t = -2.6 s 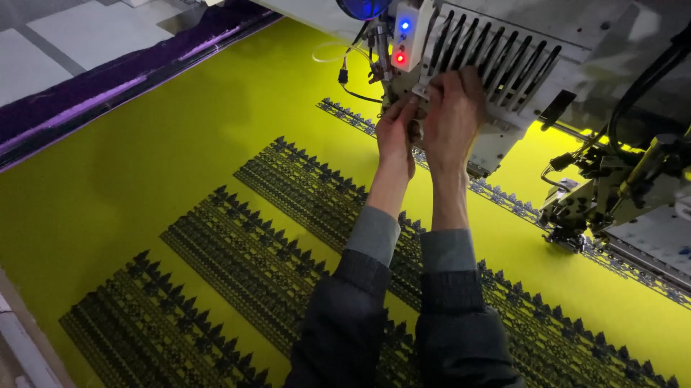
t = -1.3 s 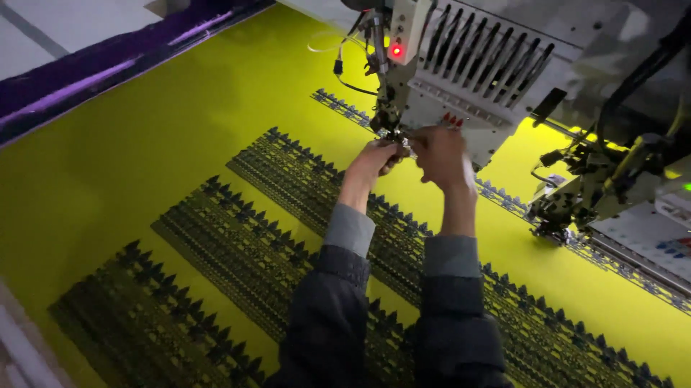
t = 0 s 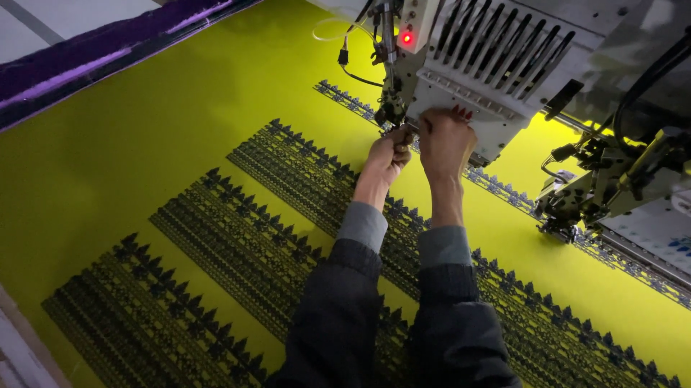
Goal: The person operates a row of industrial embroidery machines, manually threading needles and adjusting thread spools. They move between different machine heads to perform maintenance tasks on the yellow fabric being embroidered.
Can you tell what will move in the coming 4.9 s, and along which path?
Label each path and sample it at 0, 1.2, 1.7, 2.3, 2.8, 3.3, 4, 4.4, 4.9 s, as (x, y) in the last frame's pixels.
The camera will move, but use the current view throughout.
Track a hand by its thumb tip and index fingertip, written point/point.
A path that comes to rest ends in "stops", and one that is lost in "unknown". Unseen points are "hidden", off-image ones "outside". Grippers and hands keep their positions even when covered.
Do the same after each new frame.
thin dark embroidery thread: (413, 129) (385, 162) (404, 148) (404, 139) (403, 141) (406, 141) (401, 146) (392, 169) (384, 169)
left hand: (403, 132)/(411, 128) (391, 141)/(392, 141) (390, 150)/(397, 143) (391, 154)/(405, 144) (400, 142)/(400, 155) (392, 152)/(404, 139) (391, 152)/(401, 147) (397, 140)/(403, 139) (384, 157)/(384, 161)
right hand: (422, 123)/(423, 121) (385, 175)/(381, 177) (412, 154)/(416, 148) (417, 157)/(414, 138) (411, 155)/(409, 138) (406, 154)/(408, 131) (414, 165)/(409, 147) (403, 171)/(396, 164) (407, 160)/(389, 149)

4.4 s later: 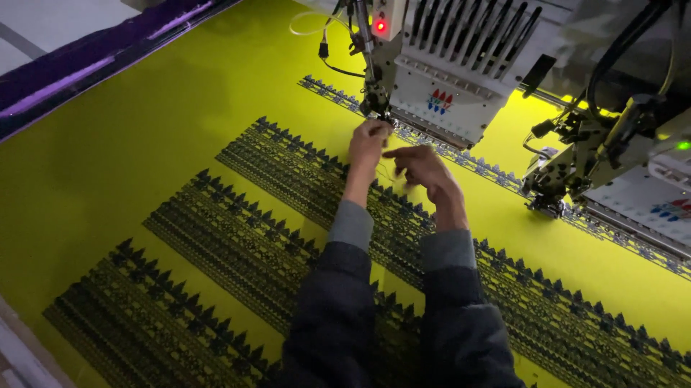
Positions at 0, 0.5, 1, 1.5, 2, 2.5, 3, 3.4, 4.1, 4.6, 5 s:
thin dark embroidery thread: (385, 162) (377, 162) (379, 141) (386, 156) (372, 138) (384, 148) (387, 139) (380, 138) (384, 142) (375, 163) (380, 147)
left hand: (389, 133)/(394, 131) (377, 151)/(377, 154) (358, 109)/(357, 113) (374, 153)/(382, 161) (350, 115)/(361, 108) (380, 146)/(381, 143) (382, 138)/(384, 144) (362, 132)/(366, 129) (377, 127)/(375, 129) (385, 137)/(391, 135) (370, 136)/(371, 146)
right hand: (397, 163)/(389, 157) (400, 152)/(381, 142) (390, 154)/(389, 153) (400, 145)/(389, 134) (378, 146)/(378, 143) (387, 150)/(387, 149) (391, 148)/(386, 149) (392, 144)/(388, 142) (388, 137)/(389, 140) (372, 172)/(371, 170) (387, 148)/(387, 146)

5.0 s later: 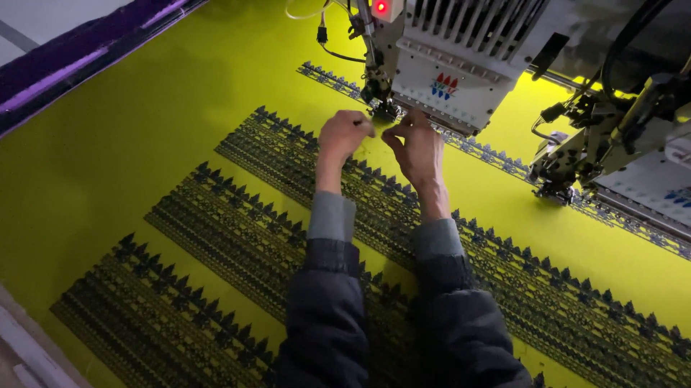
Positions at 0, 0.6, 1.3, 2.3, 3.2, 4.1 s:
thin dark embroidery thread: (379, 135) (384, 131) (389, 132) (382, 125) (401, 117) (408, 119)
left hand: (369, 124)/(370, 134) (365, 118)/(367, 99) (379, 129)/(384, 129) (362, 119)/(369, 122) (388, 109)/(401, 108) (396, 108)/(409, 108)
right hand: (387, 135)/(386, 133) (389, 136)/(391, 130) (395, 137)/(390, 133) (394, 130)/(394, 130) (406, 116)/(410, 118) (414, 115)/(419, 114)

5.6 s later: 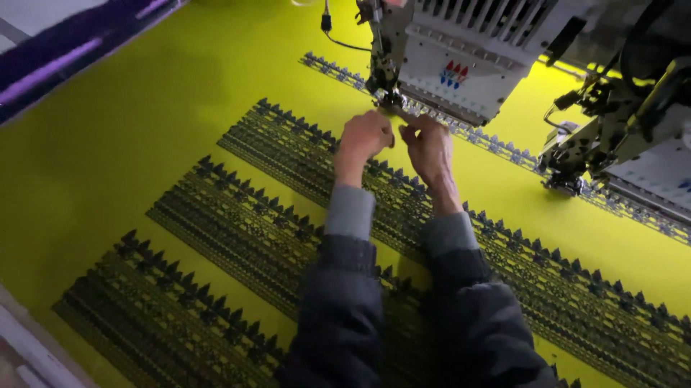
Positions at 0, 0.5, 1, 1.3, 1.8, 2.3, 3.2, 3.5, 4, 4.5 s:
thin dark embroidery thread: (396, 129) (387, 128) (390, 126) (390, 126) (384, 118) (388, 114) (396, 115) (399, 113) (399, 114) (392, 121)
left hand: (387, 132)/(389, 140) (376, 119)/(380, 129) (379, 122)/(386, 129) (379, 125)/(387, 130) (365, 110)/(370, 113) (371, 110)/(379, 113) (389, 115)/(386, 117) (393, 106)/(388, 107) (383, 107)/(389, 111) (380, 116)/(388, 122)
right hand: (405, 129)/(399, 113) (394, 132)/(392, 129) (398, 129)/(392, 126) (396, 129)/(392, 127) (401, 127)/(398, 125) (401, 115)/(401, 117) (404, 113)/(405, 115) (404, 113)/(407, 114) (416, 114)/(414, 115) (398, 123)/(384, 114)

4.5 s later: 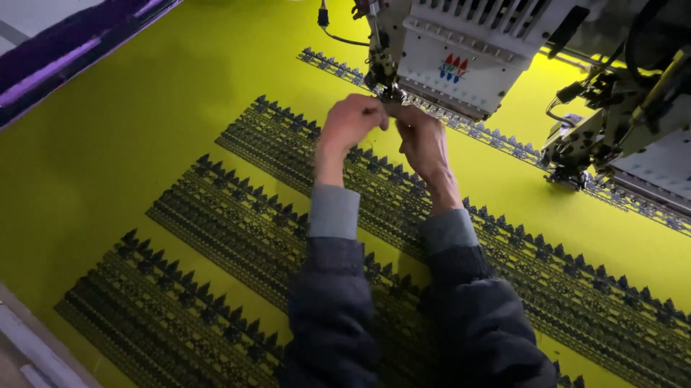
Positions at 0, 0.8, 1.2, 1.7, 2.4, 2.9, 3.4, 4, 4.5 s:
thin dark embroidery thread: (391, 116) (396, 121) (394, 116) (392, 115) (379, 110) (391, 109) (406, 105) (410, 102) (413, 103)
left hand: (380, 112)/(388, 118) (386, 123)/(392, 119) (386, 115)/(390, 112) (381, 110)/(387, 116) (349, 101)/(358, 102) (368, 103)/(372, 95) (392, 104)/(405, 94) (395, 107)/(414, 92) (393, 106)/(412, 92)
right hand: (397, 119)/(383, 110) (398, 122)/(398, 121) (400, 121)/(398, 121) (400, 119)/(397, 117) (395, 118)/(395, 118) (403, 110)/(403, 113) (414, 104)/(416, 107) (413, 103)/(422, 102) (419, 103)/(419, 107)

